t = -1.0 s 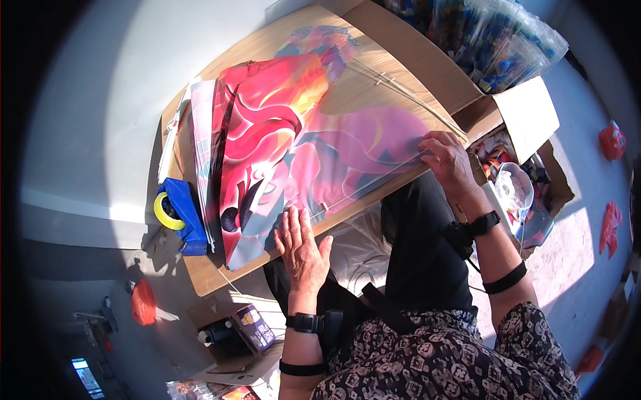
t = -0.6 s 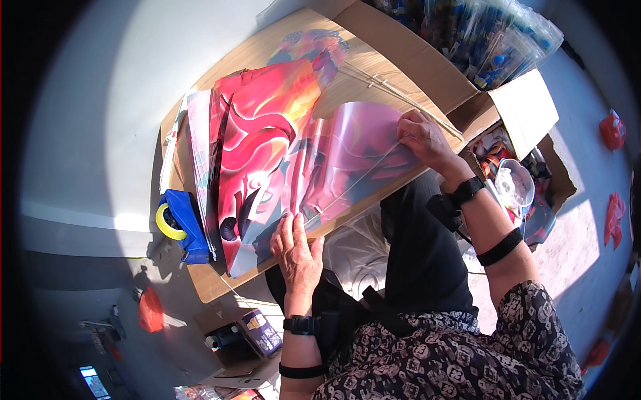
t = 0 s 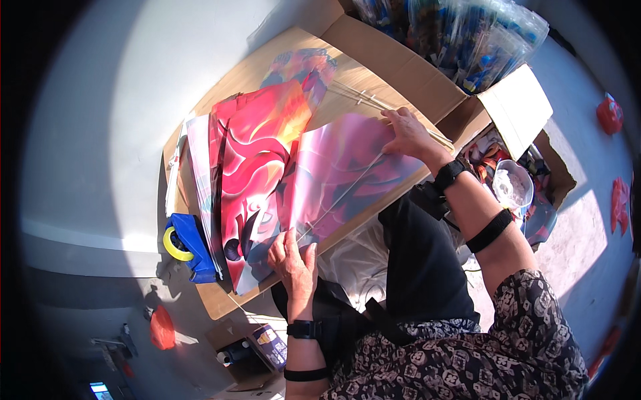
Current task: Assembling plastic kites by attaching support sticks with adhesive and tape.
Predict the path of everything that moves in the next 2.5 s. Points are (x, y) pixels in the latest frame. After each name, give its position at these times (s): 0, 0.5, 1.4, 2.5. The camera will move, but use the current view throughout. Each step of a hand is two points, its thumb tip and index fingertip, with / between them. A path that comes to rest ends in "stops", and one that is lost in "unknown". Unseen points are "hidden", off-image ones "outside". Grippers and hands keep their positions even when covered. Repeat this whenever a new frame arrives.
red and pink printed kite sheet: (334, 175) (334, 175) (313, 145) (256, 161)
thin bamboo support stick: hidden hidden (388, 107) (326, 176)
left hand: (314, 246)/(294, 229) (314, 246)/(294, 229) (263, 218)/(258, 223) (265, 240)/(260, 231)
right hand: (386, 147)/(384, 117) (384, 149)/(381, 124) (398, 107)/(404, 111) (393, 157)/(397, 153)

